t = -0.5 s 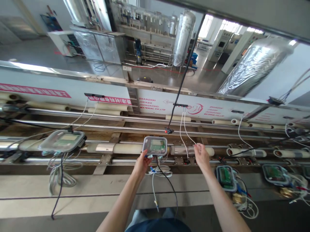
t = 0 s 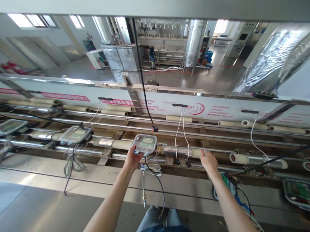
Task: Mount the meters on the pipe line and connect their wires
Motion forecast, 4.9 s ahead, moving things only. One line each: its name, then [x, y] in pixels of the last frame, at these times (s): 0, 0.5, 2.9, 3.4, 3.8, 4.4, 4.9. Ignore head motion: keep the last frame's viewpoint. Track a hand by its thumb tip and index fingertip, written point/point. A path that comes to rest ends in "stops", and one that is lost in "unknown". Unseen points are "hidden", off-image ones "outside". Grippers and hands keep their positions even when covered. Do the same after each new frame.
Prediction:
meter with clear case and cables: [225, 185] [225, 185] [225, 185] [225, 186] [224, 165] [229, 152] [230, 152]
left hand: [136, 147]/[138, 148] [138, 146]/[139, 148] [145, 174]/[142, 171] [236, 200]/[235, 210] [228, 173]/[231, 175] [232, 156]/[229, 158] [234, 158]/[231, 159]
right hand: [203, 151]/[206, 156] [205, 152]/[207, 155] [234, 174]/[240, 175] [230, 175]/[236, 181] [240, 163]/[234, 164] [243, 156]/[238, 156] [244, 158]/[240, 158]

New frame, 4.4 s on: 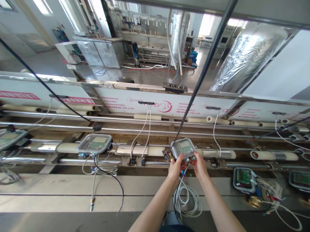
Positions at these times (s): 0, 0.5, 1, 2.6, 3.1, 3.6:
meter with clear case and cables: [184, 150] [185, 149] [179, 149] [174, 144] stops
meter with clear case and cables: [244, 180] [244, 180] [244, 180] [244, 180] [244, 176] [256, 151]
left hand: [182, 154]/[182, 156] [184, 155]/[184, 157] [174, 154]/[174, 154] [198, 191]/[193, 201] [259, 194]/[260, 202] [264, 158]/[261, 161]
right hand: [194, 152]/[192, 153] [195, 155]/[194, 155] [188, 156]/[187, 154] [259, 167]/[261, 175] [251, 169]/[256, 174] [272, 155]/[262, 155]

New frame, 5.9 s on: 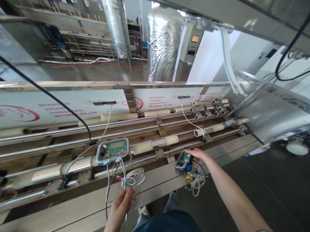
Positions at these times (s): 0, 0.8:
meter with clear case and cables: [184, 160] [196, 139]
left hand: [141, 187]/[142, 195] [197, 144]/[195, 146]
right hand: [186, 150]/[190, 157] [203, 138]/[198, 139]

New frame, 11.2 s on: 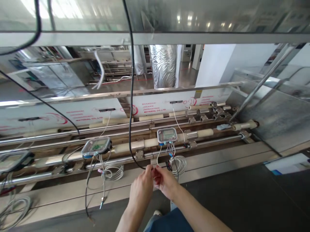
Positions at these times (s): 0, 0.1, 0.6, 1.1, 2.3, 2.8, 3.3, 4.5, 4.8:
black connector on black cable: [169, 166] [172, 163] [183, 154] [176, 157] [155, 168] [151, 167] [158, 168] [155, 162] [156, 162]
left hand: [151, 173]/[152, 170] [152, 168]/[153, 169] [165, 164]/[164, 159] [182, 158]/[178, 158] [157, 171]/[154, 169] [153, 169]/[149, 169] [158, 168]/[155, 169] [154, 164]/[152, 163] [156, 164]/[153, 163]
right hand: [156, 167]/[155, 172] [164, 164]/[161, 168] [170, 160]/[166, 164] [166, 166]/[164, 165] [171, 194]/[167, 194] [167, 184]/[167, 188] [172, 166]/[170, 170] stops

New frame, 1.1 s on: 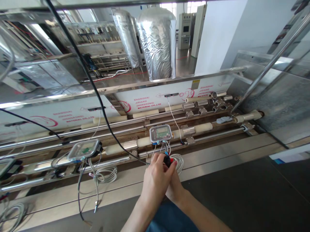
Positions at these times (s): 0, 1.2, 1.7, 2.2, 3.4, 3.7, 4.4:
black connector on black cable: [167, 161] [145, 174] [139, 174] [145, 176] [140, 171] [142, 170] [145, 170]
left hand: [173, 163]/[169, 162] [146, 177]/[144, 175] [140, 177]/[138, 176] [145, 177]/[143, 176] [138, 175]/[137, 171] [141, 174]/[139, 171] [143, 176]/[140, 172]
right hand: [156, 171]/[154, 171] [165, 197]/[162, 198] [160, 188]/[161, 191] [160, 175]/[159, 177] [159, 177]/[160, 180] [158, 178]/[160, 180] [155, 180]/[156, 184]

